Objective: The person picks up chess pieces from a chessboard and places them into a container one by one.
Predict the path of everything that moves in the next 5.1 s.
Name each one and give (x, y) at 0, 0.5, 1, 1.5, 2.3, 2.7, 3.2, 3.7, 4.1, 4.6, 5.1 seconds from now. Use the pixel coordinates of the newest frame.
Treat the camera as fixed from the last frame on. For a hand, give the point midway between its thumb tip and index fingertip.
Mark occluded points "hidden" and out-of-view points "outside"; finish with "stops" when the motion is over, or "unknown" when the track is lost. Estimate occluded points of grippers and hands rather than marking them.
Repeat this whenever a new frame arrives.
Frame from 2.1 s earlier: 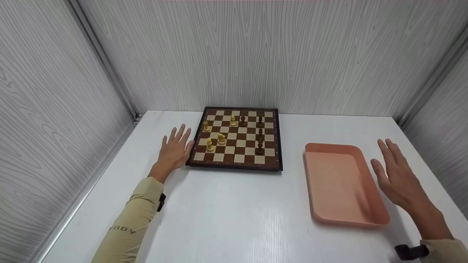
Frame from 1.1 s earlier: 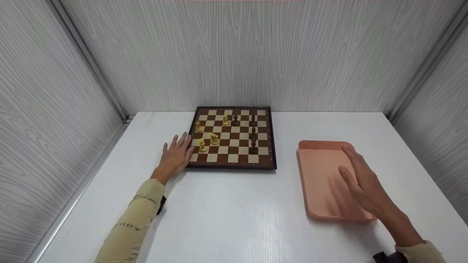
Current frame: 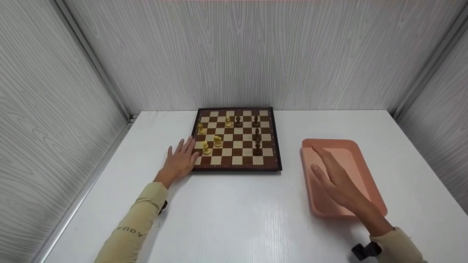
dark brown chess king: (258, 149) (258, 149) (258, 149) (258, 149) (258, 149) (260, 150) (260, 150) (260, 150) (262, 148) (270, 139) (288, 131)
right hand: (309, 151) (292, 141) (276, 132) (264, 130) (257, 143) (256, 143) (256, 143) (256, 143) (258, 139) (267, 131) (284, 122)

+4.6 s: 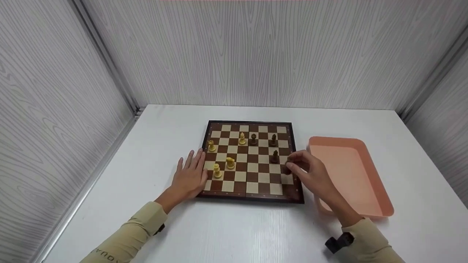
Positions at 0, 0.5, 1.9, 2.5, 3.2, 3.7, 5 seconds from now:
dark brown chess king: (287, 167) (308, 162) (345, 163) (328, 181) stops
right hand: (285, 158) (304, 152) (344, 155) (347, 156) (333, 153) (315, 150) (287, 142)

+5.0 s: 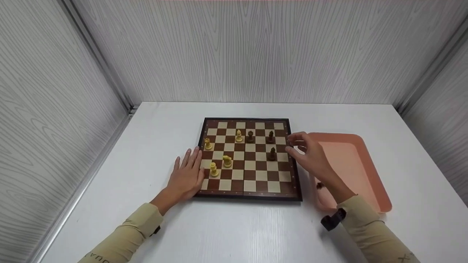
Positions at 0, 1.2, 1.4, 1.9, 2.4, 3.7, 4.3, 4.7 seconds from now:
dark brown chess queen: (272, 154) (272, 154) (272, 154) (273, 154) (272, 154) (273, 151) (282, 148) (291, 144)
right hand: (284, 139) (269, 143) (269, 144) (269, 147) (268, 146) (270, 141) (279, 138) (287, 137)

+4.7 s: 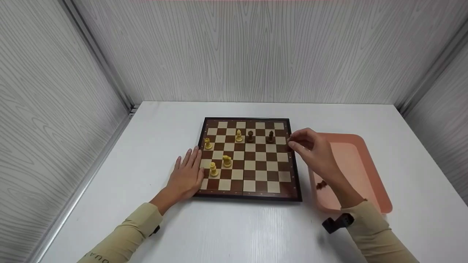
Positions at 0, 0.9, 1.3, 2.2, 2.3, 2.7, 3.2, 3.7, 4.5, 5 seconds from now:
dark brown chess queen: (290, 145) (313, 148) (322, 150) (342, 156) (343, 157) (349, 159) (355, 204) stops
right hand: (287, 137) (312, 139) (322, 142) (342, 150) (344, 150) (349, 154) (352, 156) (347, 154) (330, 144) (315, 139)

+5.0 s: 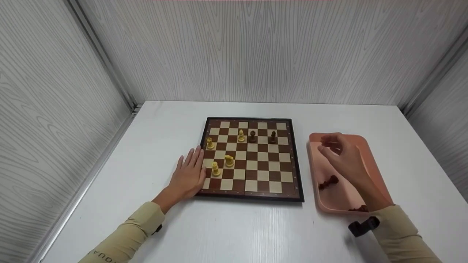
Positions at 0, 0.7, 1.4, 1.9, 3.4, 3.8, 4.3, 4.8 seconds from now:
right hand: (317, 140) (301, 133) (291, 129) (283, 128) (270, 130) stops

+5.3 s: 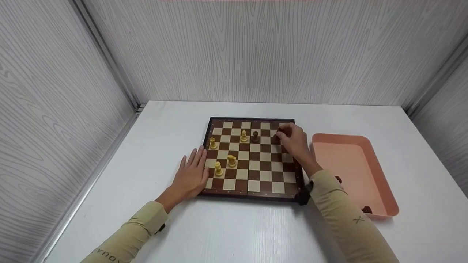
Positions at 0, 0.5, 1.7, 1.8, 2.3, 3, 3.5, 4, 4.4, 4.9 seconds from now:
dark brown chess bishop: (276, 137) (281, 137) (302, 140) (305, 140) (320, 145) (335, 153) (339, 157) (339, 157) hidden hidden
right hand: (275, 126) (279, 128) (301, 131) (303, 132) (317, 137) (333, 145) (337, 149) (337, 148) (328, 144) (312, 136)

